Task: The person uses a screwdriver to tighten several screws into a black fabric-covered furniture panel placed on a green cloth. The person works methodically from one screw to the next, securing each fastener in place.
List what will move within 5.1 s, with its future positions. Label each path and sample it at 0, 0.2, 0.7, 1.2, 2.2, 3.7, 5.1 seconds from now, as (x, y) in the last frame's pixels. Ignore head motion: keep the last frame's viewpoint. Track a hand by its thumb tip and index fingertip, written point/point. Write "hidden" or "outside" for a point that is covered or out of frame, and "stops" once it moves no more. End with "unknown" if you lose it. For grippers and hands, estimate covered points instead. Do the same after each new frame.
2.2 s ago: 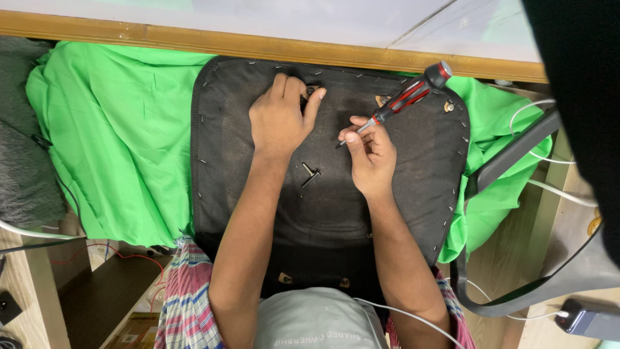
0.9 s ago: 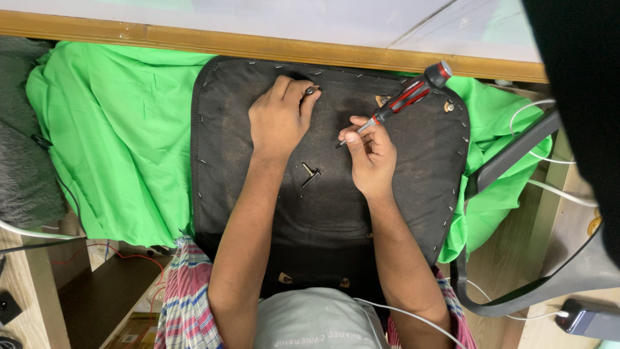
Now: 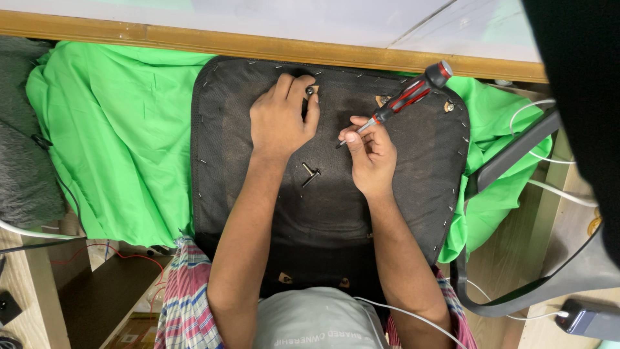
left hand: (312, 94)/(307, 85) (316, 89)/(307, 86) (322, 84)/(300, 101) (314, 92)/(307, 87) (321, 88)/(302, 91) (322, 89)/(308, 86) (313, 94)/(313, 88)

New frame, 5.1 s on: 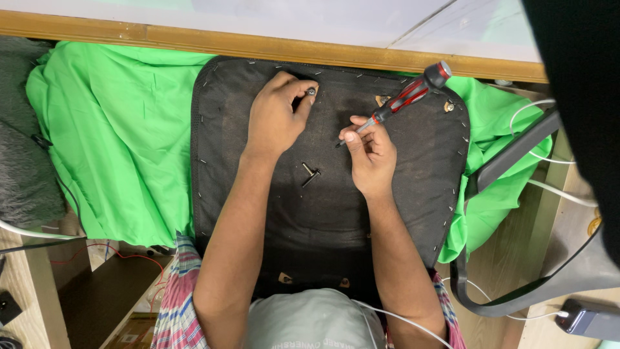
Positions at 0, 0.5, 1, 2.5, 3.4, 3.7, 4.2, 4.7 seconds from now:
red and black screwdriver: (397, 102) (391, 119) (402, 151) (406, 146) stops
left hand: (313, 95)/(313, 88) (315, 97)/(315, 83) (317, 97)/(315, 82) (306, 86)/(314, 80) (312, 89)/(304, 90) (319, 91)/(296, 92) (319, 94)/(302, 97) (321, 93)/(305, 96)
right hand: (347, 133)/(351, 122) (347, 148)/(350, 138) (356, 169)/(362, 157) (359, 167)/(365, 156) stops

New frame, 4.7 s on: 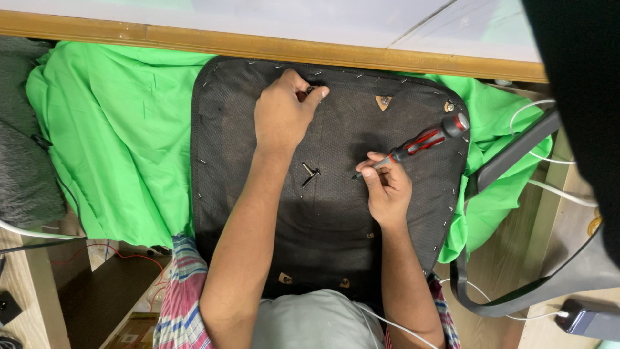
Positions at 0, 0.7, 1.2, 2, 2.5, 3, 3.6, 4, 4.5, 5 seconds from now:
red and black screwdriver: (412, 146) (412, 146) (411, 145) (412, 147) (413, 154) (464, 169) (456, 173) (462, 174) (456, 190) (429, 180)
dark metal screw: (309, 90) (309, 88) (311, 90) (316, 119) (320, 136) (352, 151) (389, 169) (391, 169) hidden hidden
left hand: (322, 93)/(306, 96) (316, 93)/(317, 83) (316, 96)/(320, 87) (321, 93)/(315, 94) (325, 137)/(325, 132) (345, 170)/(349, 161) (384, 175)/(384, 156) (392, 175)/(380, 165) (389, 173)/(389, 153) (380, 169)/(379, 160)
right hand: (364, 168)/(368, 158) (363, 168)/(368, 158) (364, 169)/(368, 159) (364, 170)/(368, 159) (365, 171)/(370, 160) (409, 163)/(416, 154) (404, 169)/(411, 160) (407, 168)/(415, 160) (400, 175)/(409, 166) (385, 169)/(392, 167)

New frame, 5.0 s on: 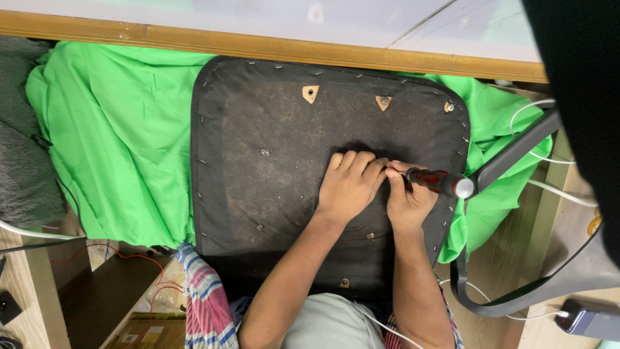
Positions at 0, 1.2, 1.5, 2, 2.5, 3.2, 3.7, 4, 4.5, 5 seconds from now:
red and black screwdriver: (432, 179) (438, 168) (435, 174) (446, 172) (439, 171) (452, 176) (455, 176) (446, 161) (424, 152) (429, 163)
right hand: (387, 168)/(395, 167) (389, 163)/(398, 163) (395, 167)/(394, 164) (399, 166)/(400, 162) (397, 166)/(400, 163) (403, 168)/(405, 160) (403, 166)/(409, 163) (401, 164)/(403, 154) (389, 161)/(394, 150) (389, 162)/(394, 160)

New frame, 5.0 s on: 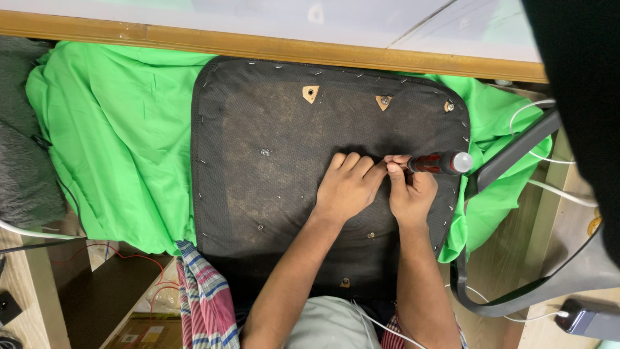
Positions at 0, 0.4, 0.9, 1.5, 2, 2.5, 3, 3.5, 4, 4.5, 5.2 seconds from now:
red and black screwdriver: (429, 163) (438, 167) (437, 158) (435, 166) (441, 158) (447, 155) stops
right hand: (389, 162)/(394, 160) (393, 163)/(399, 161) (397, 162)/(398, 155) (394, 164)/(397, 156) (396, 162)/(399, 157) (400, 161)/(406, 154) stops

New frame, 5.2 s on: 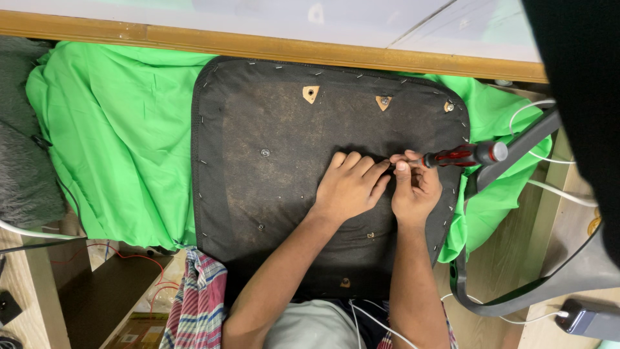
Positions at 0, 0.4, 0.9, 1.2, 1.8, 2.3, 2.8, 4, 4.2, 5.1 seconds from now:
red and black screwdriver: (449, 157) (448, 166) (437, 163) (434, 164) (439, 162) (439, 165) (439, 164) (433, 174) (436, 171) (434, 163)
right hand: (401, 160)/(407, 154) (396, 163)/(406, 161) (392, 163)/(400, 162) (394, 163)/(397, 162) (395, 161)/(403, 163) (391, 162)/(400, 160) (394, 164)/(402, 162) (392, 167)/(394, 161) (392, 165)/(395, 161) (395, 166)/(400, 156)

